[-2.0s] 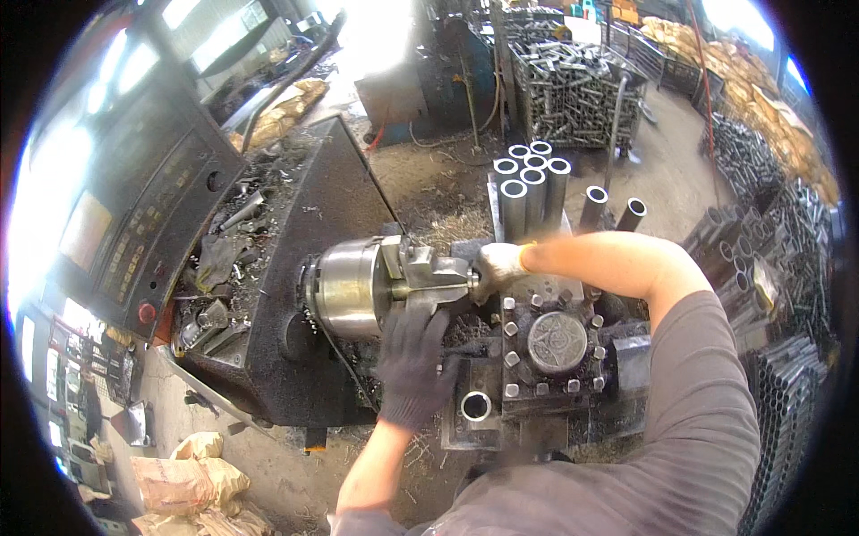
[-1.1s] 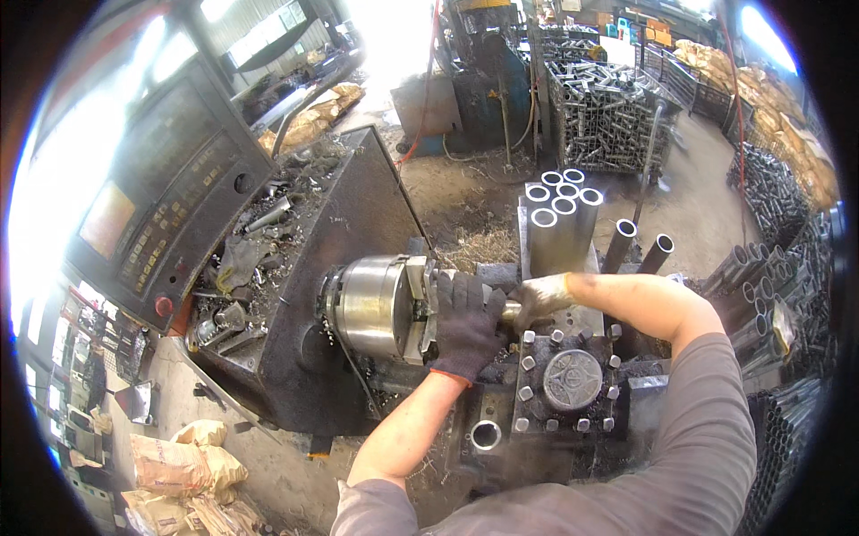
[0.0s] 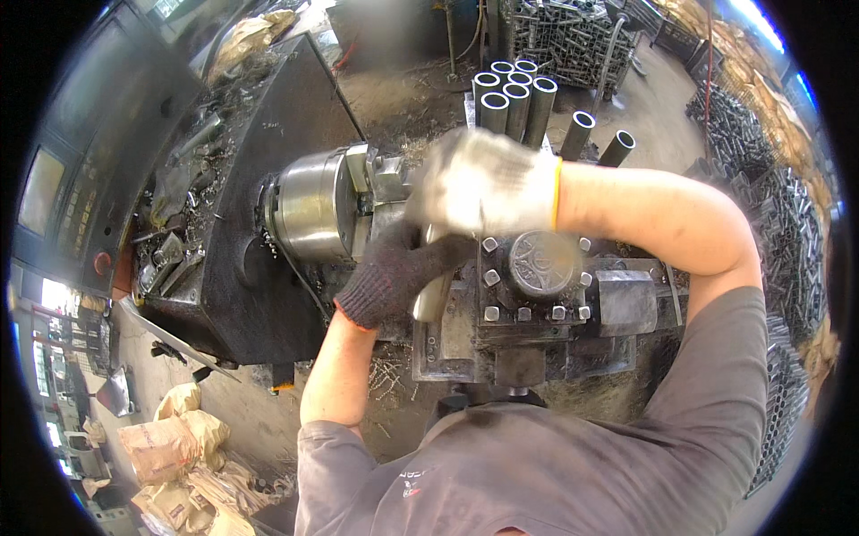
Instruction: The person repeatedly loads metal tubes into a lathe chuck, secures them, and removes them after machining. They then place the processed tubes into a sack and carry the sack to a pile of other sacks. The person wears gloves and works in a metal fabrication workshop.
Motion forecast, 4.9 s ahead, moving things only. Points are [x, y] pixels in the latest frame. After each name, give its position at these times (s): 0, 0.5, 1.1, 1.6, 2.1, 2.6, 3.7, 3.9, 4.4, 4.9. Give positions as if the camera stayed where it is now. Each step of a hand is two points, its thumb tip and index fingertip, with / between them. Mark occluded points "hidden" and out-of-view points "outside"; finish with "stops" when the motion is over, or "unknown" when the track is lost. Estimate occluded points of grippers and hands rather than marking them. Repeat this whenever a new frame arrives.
steel tube: hidden hidden hidden hidden [663, 163] [564, 411] outside stops
steel tube: [436, 275] [481, 203] [471, 199] [451, 194] [451, 194] [451, 194] hidden hidden hidden hidden
left hand: [455, 257]/[434, 219] [362, 358]/[364, 355] [262, 399]/[282, 402] [265, 393]/[275, 389] [144, 211]/[117, 197] [413, 420]/[406, 413] outside outside outside unknown
right hand: [445, 204]/[442, 195] [518, 213]/[526, 201] [494, 216]/[501, 201] [547, 204]/[545, 195] [647, 174]/[659, 159] [553, 428]/[537, 412] outside outside outside outside

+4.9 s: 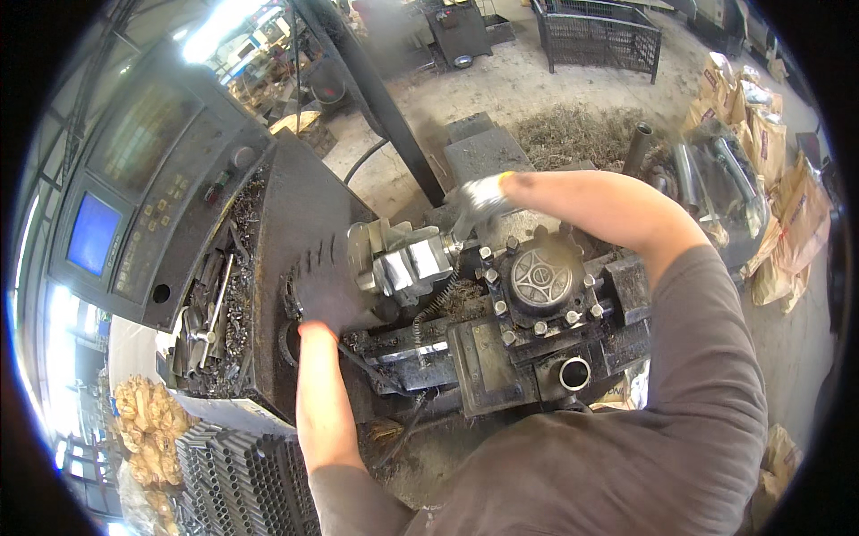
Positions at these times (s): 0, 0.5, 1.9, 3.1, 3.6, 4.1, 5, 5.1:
steel tube: [566, 378] [566, 378] [566, 378] [447, 246] [446, 249] [446, 249] hidden hidden
steel tube: [454, 249] [454, 249] [688, 331] hidden hidden hidden hidden hidden
left hand: [378, 293]/[344, 239] [420, 299]/[390, 259] [465, 285]/[444, 253] [336, 453]/[346, 454] [316, 437]/[295, 432] [244, 213]/[208, 192] outside outside
right hand: [465, 236]/[458, 219] [496, 174]/[495, 175] [677, 353]/[677, 332] [459, 242]/[446, 234] [530, 320]/[507, 303] [562, 391]/[543, 380] outside outside

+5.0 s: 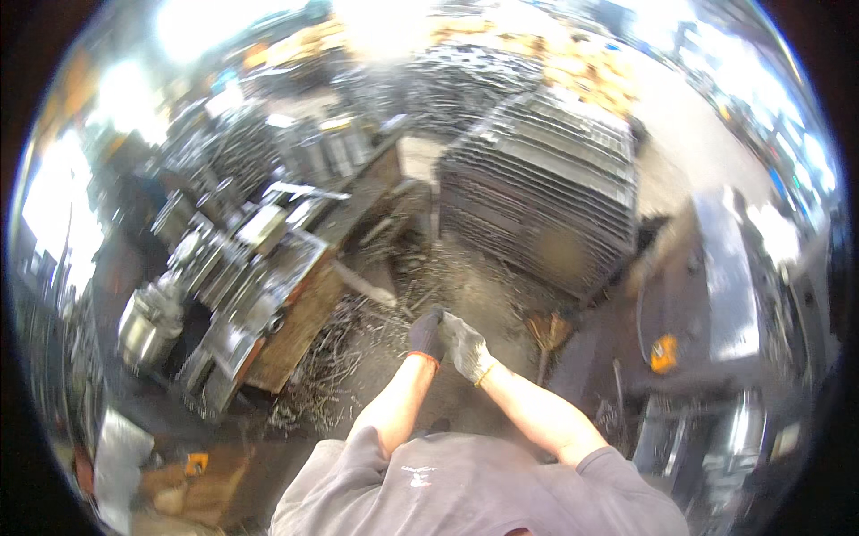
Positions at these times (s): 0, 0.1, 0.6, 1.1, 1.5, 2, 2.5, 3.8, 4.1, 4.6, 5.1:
white work glove with yellow cuff: hidden hidden hidden hidden hidden hidden hidden hidden [557, 209] [546, 195] hidden
left hand: [435, 310]/[444, 311] [414, 309]/[418, 312] [347, 292]/[361, 297] [330, 301]/[340, 300] [260, 413]/[255, 419] [200, 476]/[211, 472] [348, 258]/[358, 259] [536, 194]/[538, 207] [560, 187]/[565, 199] [565, 180]/[564, 188] [581, 173]/[582, 180]
right hand: [450, 316]/[436, 312] [417, 311]/[407, 309] [358, 304]/[352, 300] [341, 294]/[332, 293] [312, 329]/[309, 337] [301, 304]/[284, 318] [371, 243]/[351, 244] [526, 200]/[537, 194] [550, 199]/[554, 207] [551, 162]/[550, 160] [592, 168]/[575, 161]

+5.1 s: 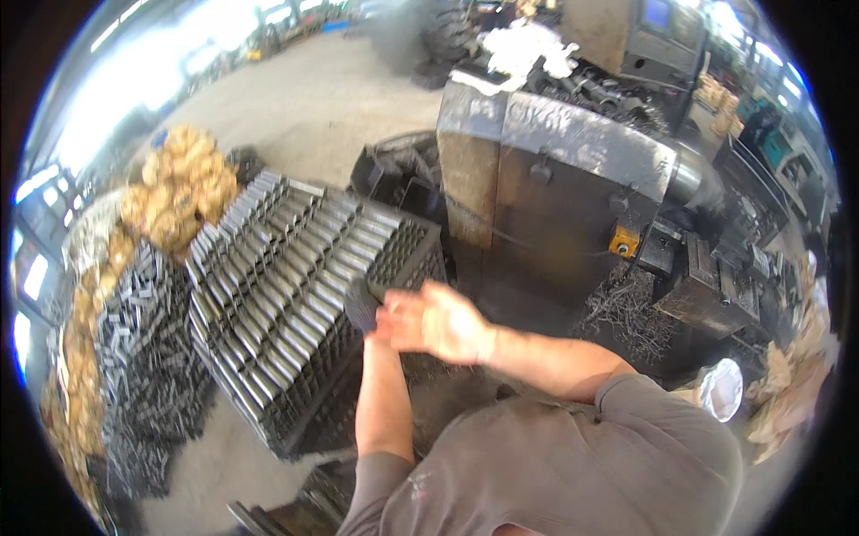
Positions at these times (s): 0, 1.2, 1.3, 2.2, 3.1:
white work glove with yellow cuff: hidden [454, 305] [461, 304] [469, 256] [408, 241]
dark work glove with orange cuff: hidden [436, 324] [440, 326] [446, 270] [440, 298]
left hand: [360, 280]/[373, 283] [430, 281]/[455, 273] [461, 294]/[469, 284] [439, 305]/[443, 294] [373, 280]/[397, 261]
right hand: [425, 284]/[389, 301] [440, 271]/[447, 280] [445, 271]/[452, 280] [458, 220]/[475, 215] [408, 237]/[404, 239]

